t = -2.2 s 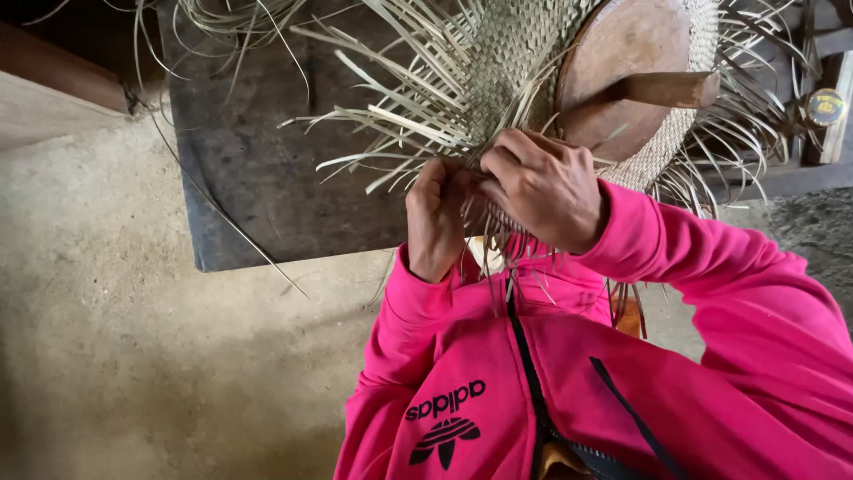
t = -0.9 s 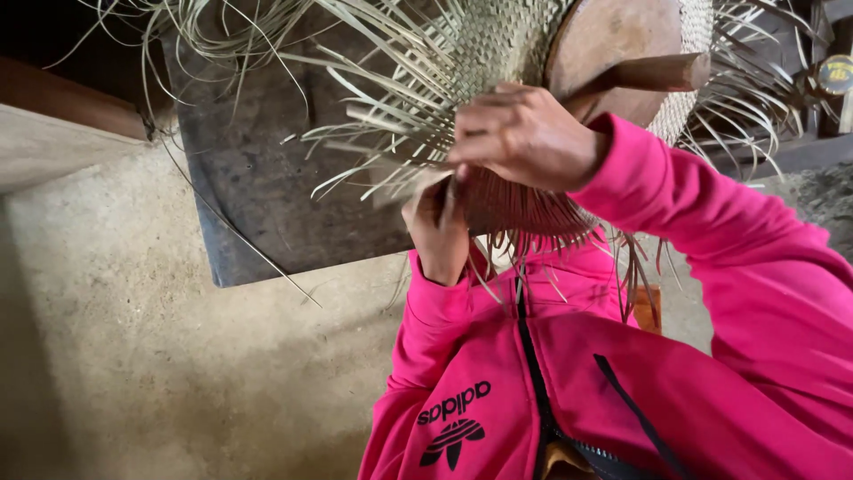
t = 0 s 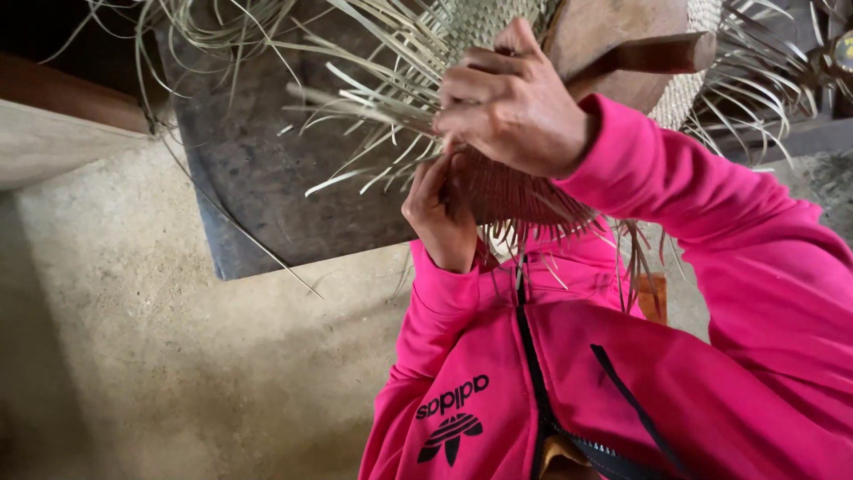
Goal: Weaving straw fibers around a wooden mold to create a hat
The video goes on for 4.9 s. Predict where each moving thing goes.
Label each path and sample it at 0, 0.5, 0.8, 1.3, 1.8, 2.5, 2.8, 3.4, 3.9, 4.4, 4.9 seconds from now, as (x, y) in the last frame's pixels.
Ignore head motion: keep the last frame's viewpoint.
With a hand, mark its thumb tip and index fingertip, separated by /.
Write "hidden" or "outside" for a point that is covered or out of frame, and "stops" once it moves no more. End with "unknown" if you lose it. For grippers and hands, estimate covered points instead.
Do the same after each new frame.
right hand: (423, 120)/(447, 125) (504, 132)/(485, 158) (448, 121)/(444, 135) (441, 134)/(450, 130) (454, 130)/(434, 142) (471, 118)/(458, 137) (490, 110)/(464, 140) (439, 246)/(458, 251) (480, 165)/(484, 162) (509, 49)/(512, 75) (458, 132)/(455, 139)

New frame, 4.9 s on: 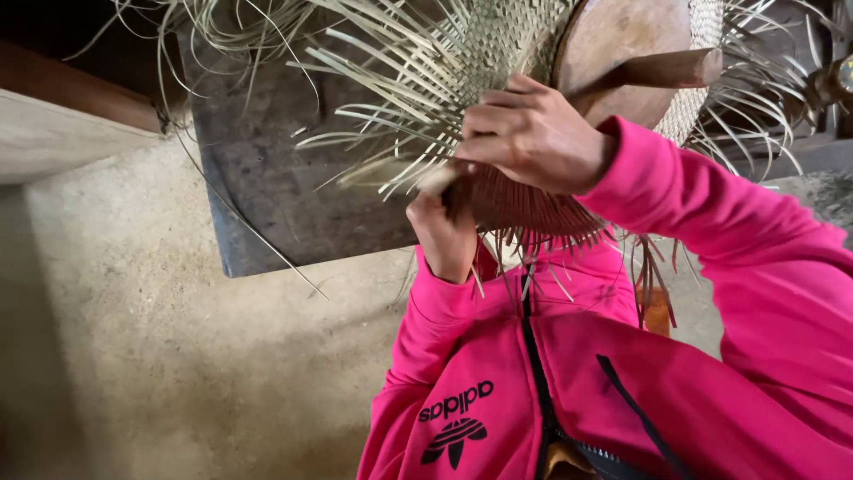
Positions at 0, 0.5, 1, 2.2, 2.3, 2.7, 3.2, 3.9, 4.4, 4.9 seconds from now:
left hand: (467, 175)/(468, 165) (469, 165)/(473, 179) (469, 169)/(471, 165) (462, 152)/(469, 181) (468, 157)/(472, 169) (467, 152)/(468, 187) (465, 155)/(463, 141) (466, 150)/(465, 162) (476, 159)/(468, 160) (464, 167)/(455, 170)
right hand: (470, 144)/(466, 151) (494, 160)/(483, 165) (461, 141)/(463, 150) (498, 149)/(492, 160) (502, 155)/(485, 157) (455, 93)/(463, 118) (456, 119)/(459, 141) (518, 186)/(533, 196) (505, 121)/(477, 140) (469, 133)/(478, 151)

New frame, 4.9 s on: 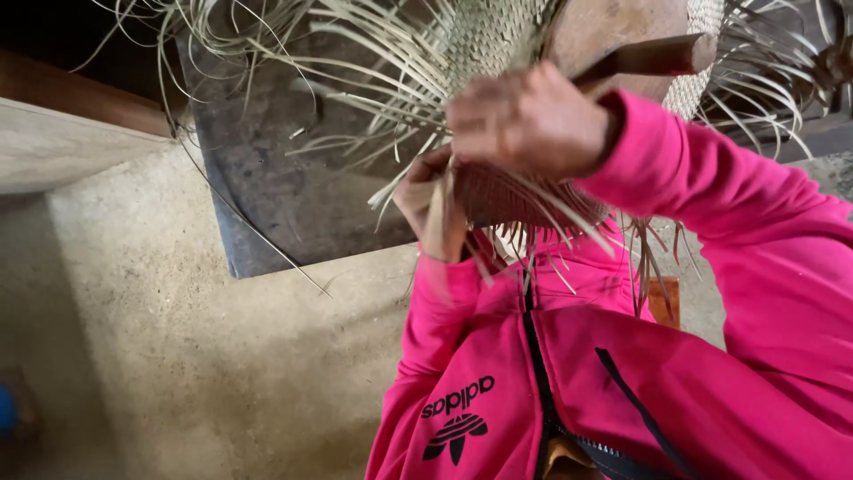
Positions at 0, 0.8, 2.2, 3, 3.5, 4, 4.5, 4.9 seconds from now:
left hand: (455, 160)/(446, 164) (449, 161)/(458, 167) (449, 161)/(459, 165) (452, 164)/(459, 150) (454, 170)/(461, 153) (466, 167)/(463, 150) stops
right hand: (455, 127)/(466, 144) (460, 181)/(470, 186) unknown

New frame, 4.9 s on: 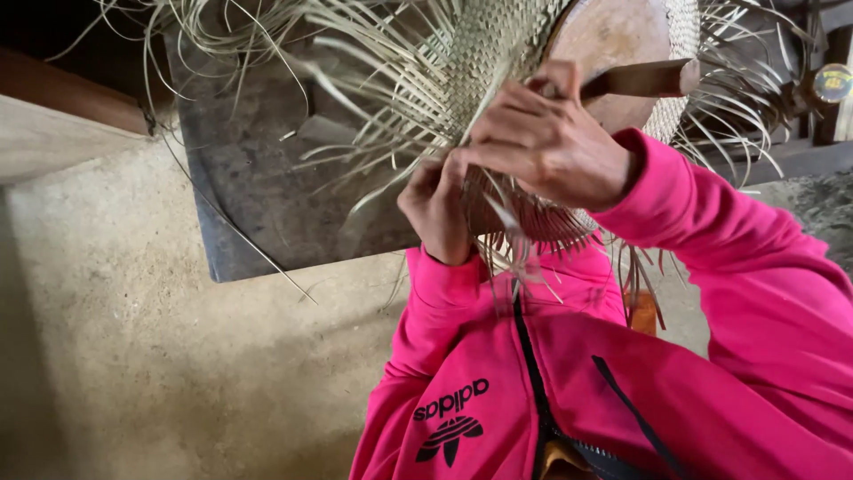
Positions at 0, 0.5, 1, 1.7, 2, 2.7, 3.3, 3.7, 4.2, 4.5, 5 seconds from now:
left hand: (459, 155)/(458, 156) (457, 159)/(454, 157) (460, 183)/(460, 181) (450, 187)/(457, 190) (453, 183)/(461, 191) (457, 195)/(457, 180) (454, 182)/(461, 188) (456, 190)/(459, 167) (457, 173)/(468, 177) (455, 171)/(462, 189) (457, 171)/(460, 167)
right hand: (481, 130)/(458, 147) (479, 142)/(460, 170) (441, 295)/(453, 295) (467, 174)/(472, 172) (515, 78)/(510, 113) (441, 167)/(444, 172) (444, 143)/(452, 163) (463, 149)/(459, 163) (478, 174)/(469, 179) (455, 131)/(453, 144) (470, 129)/(448, 152)

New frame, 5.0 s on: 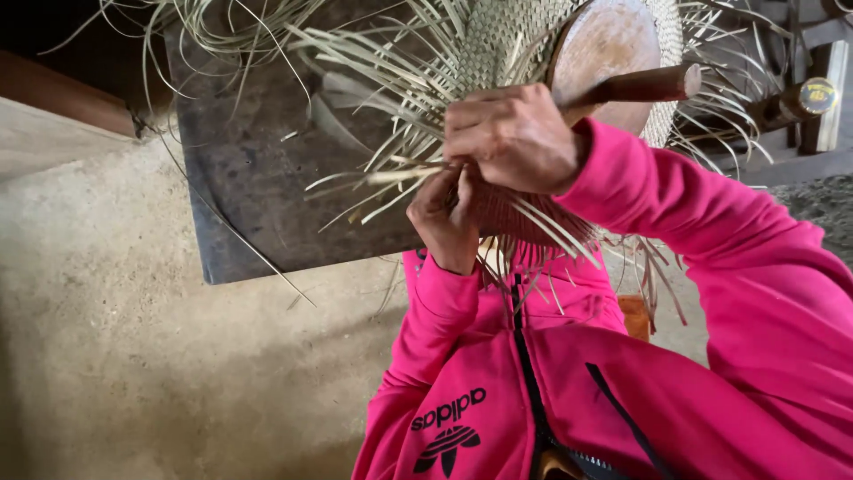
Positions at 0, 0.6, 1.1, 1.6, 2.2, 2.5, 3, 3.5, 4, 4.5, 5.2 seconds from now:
partly woven straw hat on wooden mold: (560, 91) (560, 90) (569, 85) (570, 82) (577, 93) (574, 86) (588, 90) (569, 96) (566, 87) (550, 93) (559, 94)
left hand: (463, 171)/(467, 168) (472, 165)/(472, 170) (489, 171)/(475, 176) (470, 172)/(447, 163) (471, 172)/(456, 156) (460, 170)/(448, 157) (423, 218)/(412, 218) (376, 240)/(370, 234) (429, 198)/(428, 179) (454, 177)/(453, 177) (457, 173)/(463, 180)
right hand: (479, 129)/(457, 151) (552, 204)/(527, 210) (480, 145)/(466, 150) (471, 167)/(471, 164) (497, 275)/(475, 283) (542, 213)/(506, 212) (526, 329)/(524, 304) (698, 183)/(678, 133) (466, 221)/(420, 167) (517, 288)/(464, 240) (571, 221)/(526, 197)

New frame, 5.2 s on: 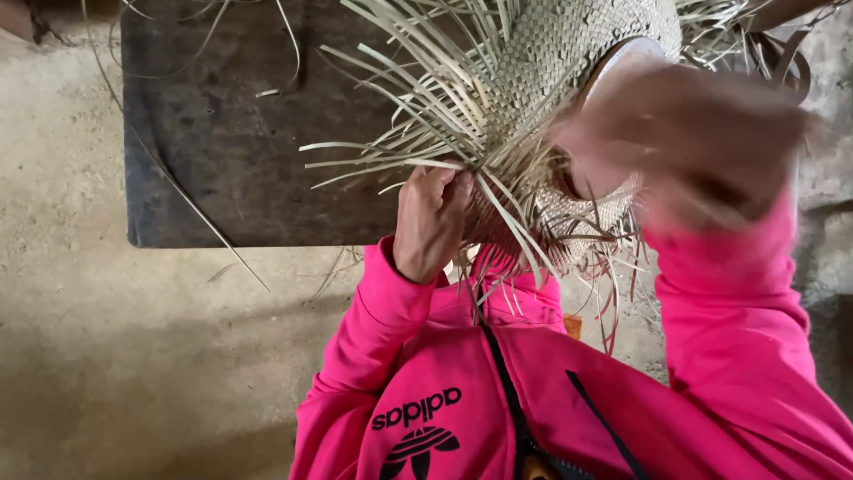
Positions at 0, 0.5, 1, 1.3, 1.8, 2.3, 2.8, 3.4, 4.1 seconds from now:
left hand: (465, 177)/(469, 185) (466, 178)/(475, 188) (466, 184)/(475, 181) (467, 180)/(475, 185) (469, 175)/(457, 207) (471, 186)/(475, 201) (471, 184)/(474, 195) (471, 182)/(482, 165) (459, 179)/(460, 169)
right hand: (635, 259)/(582, 224) (478, 205)/(485, 201) (484, 178)/(482, 180) (484, 161)/(490, 166) (511, 154)/(507, 158) (497, 185)/(470, 172) (521, 182)/(501, 187) (492, 145)/(489, 162) (480, 122)/(481, 143)

